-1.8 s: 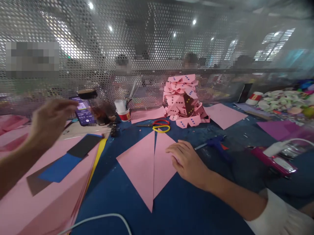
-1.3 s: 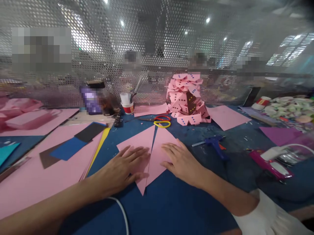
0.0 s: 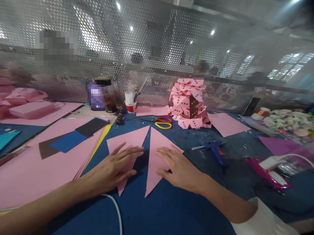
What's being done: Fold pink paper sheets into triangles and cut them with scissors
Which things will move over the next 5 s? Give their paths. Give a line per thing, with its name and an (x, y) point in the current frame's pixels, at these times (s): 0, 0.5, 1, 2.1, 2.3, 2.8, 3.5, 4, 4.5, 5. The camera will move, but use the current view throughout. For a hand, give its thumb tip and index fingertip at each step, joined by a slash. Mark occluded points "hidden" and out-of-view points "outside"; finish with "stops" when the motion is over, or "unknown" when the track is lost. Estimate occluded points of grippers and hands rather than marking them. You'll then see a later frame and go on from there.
pink paper triangle: (126, 150) (125, 155) (125, 155) (125, 155) (125, 155) (125, 155) (124, 144) (113, 138) stops
pink paper triangle: (160, 157) (157, 158) (155, 160) (151, 149) (150, 148) (152, 156) (152, 155) (149, 162) stops
left hand: (134, 170)/(145, 153) (134, 168)/(144, 151) (132, 168)/(144, 164) (115, 154)/(132, 148) (117, 156)/(132, 152) (127, 167)/(137, 165) (132, 164)/(133, 142) (119, 151)/(126, 140) (129, 169)/(137, 161) (135, 177)/(139, 183)
right hand: (158, 172)/(154, 153) (161, 168)/(153, 157) (162, 170)/(152, 159) (160, 170)/(158, 150) (168, 156)/(161, 151) (159, 170)/(154, 166) (161, 168)/(156, 169) (159, 172)/(155, 172) (155, 178)/(153, 175) (154, 180)/(155, 174)

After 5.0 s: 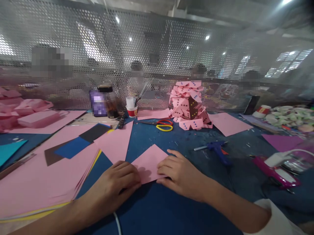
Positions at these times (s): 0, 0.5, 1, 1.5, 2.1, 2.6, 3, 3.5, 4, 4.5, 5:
pink paper triangle: (116, 144) (116, 144) (113, 141) (108, 141) (112, 143) (102, 134) (87, 130) (91, 140) (88, 144) (84, 153) (84, 153)
left hand: (139, 180)/(143, 186) (133, 168)/(139, 156) (120, 156)/(125, 150) (119, 155)/(120, 149) (114, 153)/(122, 152) (96, 136)/(103, 129) (76, 129)/(84, 121) (107, 146)/(109, 141) (110, 147)/(113, 141) (127, 164)/(126, 165) (136, 179)/(136, 183)

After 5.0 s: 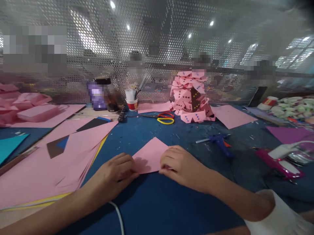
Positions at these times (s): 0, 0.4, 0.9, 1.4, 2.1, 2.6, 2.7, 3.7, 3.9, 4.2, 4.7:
left hand: (137, 171)/(138, 174) (137, 171)/(136, 175) (137, 170)/(134, 174) (137, 168)/(134, 170) (137, 167)/(133, 170) (137, 167)/(133, 170) (137, 167)/(133, 170) (137, 166)/(132, 169) (137, 166)/(131, 169) (137, 166)/(130, 170) (132, 165)/(127, 169)
right hand: (160, 172)/(164, 171) (161, 169)/(166, 170) (162, 168)/(167, 169) (166, 169)/(168, 168) (164, 167)/(168, 167) (164, 165)/(169, 166) (163, 167)/(169, 167) (162, 164)/(165, 168) stops

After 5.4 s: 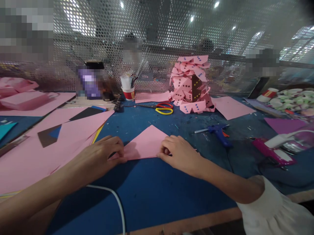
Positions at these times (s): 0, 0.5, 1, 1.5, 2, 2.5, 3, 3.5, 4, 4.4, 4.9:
left hand: (125, 155)/(121, 157) (121, 156)/(118, 158) (118, 156)/(114, 159) (114, 156)/(110, 161) (119, 154)/(115, 155) (146, 156)/(145, 158) (148, 154)/(144, 158) (148, 154)/(142, 158) (149, 154)/(144, 158) (148, 154)/(143, 158) (148, 153)/(142, 160)

